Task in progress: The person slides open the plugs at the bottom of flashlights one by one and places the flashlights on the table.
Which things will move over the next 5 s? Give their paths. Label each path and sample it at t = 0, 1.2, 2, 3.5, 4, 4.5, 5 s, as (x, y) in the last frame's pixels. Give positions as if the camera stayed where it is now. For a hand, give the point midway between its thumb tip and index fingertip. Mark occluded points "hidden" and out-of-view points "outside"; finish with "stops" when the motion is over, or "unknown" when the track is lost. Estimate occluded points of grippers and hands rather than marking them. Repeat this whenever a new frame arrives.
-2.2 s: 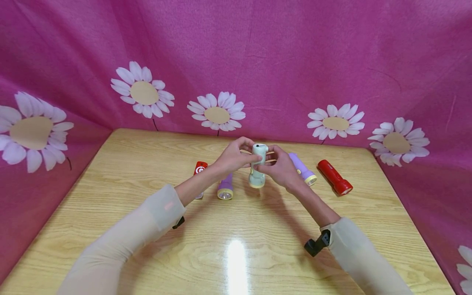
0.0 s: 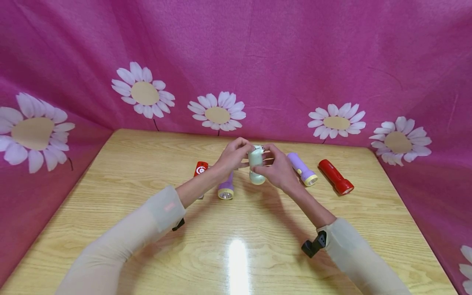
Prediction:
left hand: (255, 148) (254, 150) (253, 150) (259, 152) (262, 153) (262, 158) (263, 160)

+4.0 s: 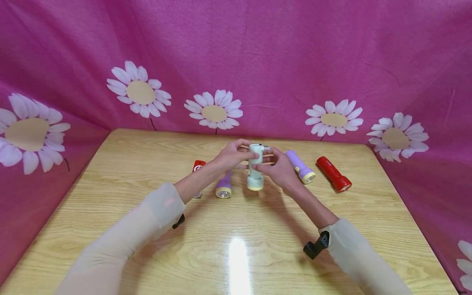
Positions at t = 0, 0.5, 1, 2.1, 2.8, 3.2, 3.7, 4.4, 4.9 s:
mint green flashlight: (256, 167) (258, 168) (258, 170) (258, 174) stops
left hand: (259, 151) (260, 156) (260, 158) (260, 164) (259, 166) (258, 167) stops
right hand: (258, 160) (261, 159) (262, 162) (260, 166) stops

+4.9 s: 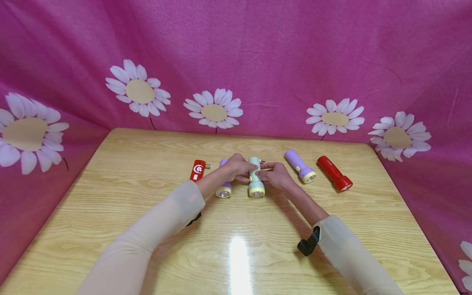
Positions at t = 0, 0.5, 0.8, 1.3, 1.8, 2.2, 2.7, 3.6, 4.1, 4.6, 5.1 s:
right hand: (260, 169) (260, 170) (260, 170) (259, 169) (259, 169) (259, 170) (259, 170) (265, 165) (280, 156) (292, 149) (300, 149)

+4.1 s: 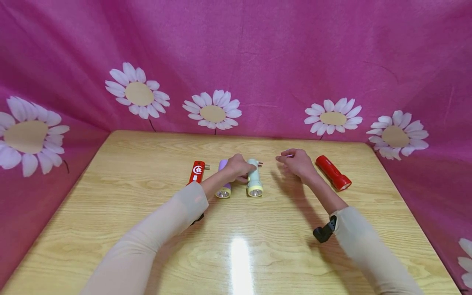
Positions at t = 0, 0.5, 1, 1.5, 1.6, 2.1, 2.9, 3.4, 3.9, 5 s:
left hand: (254, 168) (254, 168) (254, 169) (255, 169) (255, 169) (255, 169) (254, 169) (255, 169) (255, 169) (254, 153)
right hand: (279, 156) (291, 149) (299, 149) (297, 152) (297, 152) (297, 157) (295, 160) (295, 163) (295, 164) (289, 160)

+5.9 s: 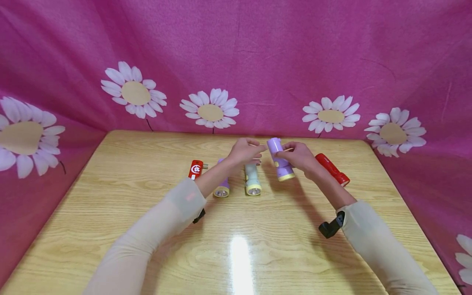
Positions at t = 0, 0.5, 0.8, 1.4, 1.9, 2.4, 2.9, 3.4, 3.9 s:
left hand: (265, 146) (272, 146) (274, 146) (276, 145) (280, 146) (282, 147) (283, 147) stops

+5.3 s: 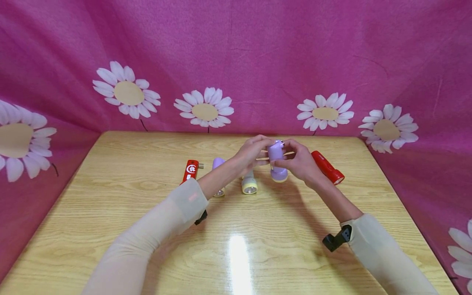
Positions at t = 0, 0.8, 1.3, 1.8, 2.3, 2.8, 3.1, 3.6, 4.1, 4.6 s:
purple flashlight with yellow rim: (277, 161) (277, 163) (275, 164) (277, 164) (278, 166) (280, 167) (281, 167) (280, 169) stops
left hand: (276, 143) (276, 144) (273, 142) (277, 150) (278, 151) (279, 157) (279, 157) (279, 159) (280, 163) (279, 164)
right hand: (277, 155) (276, 158) (273, 156) (276, 156) (279, 158) (282, 158) (282, 159) (282, 162) stops

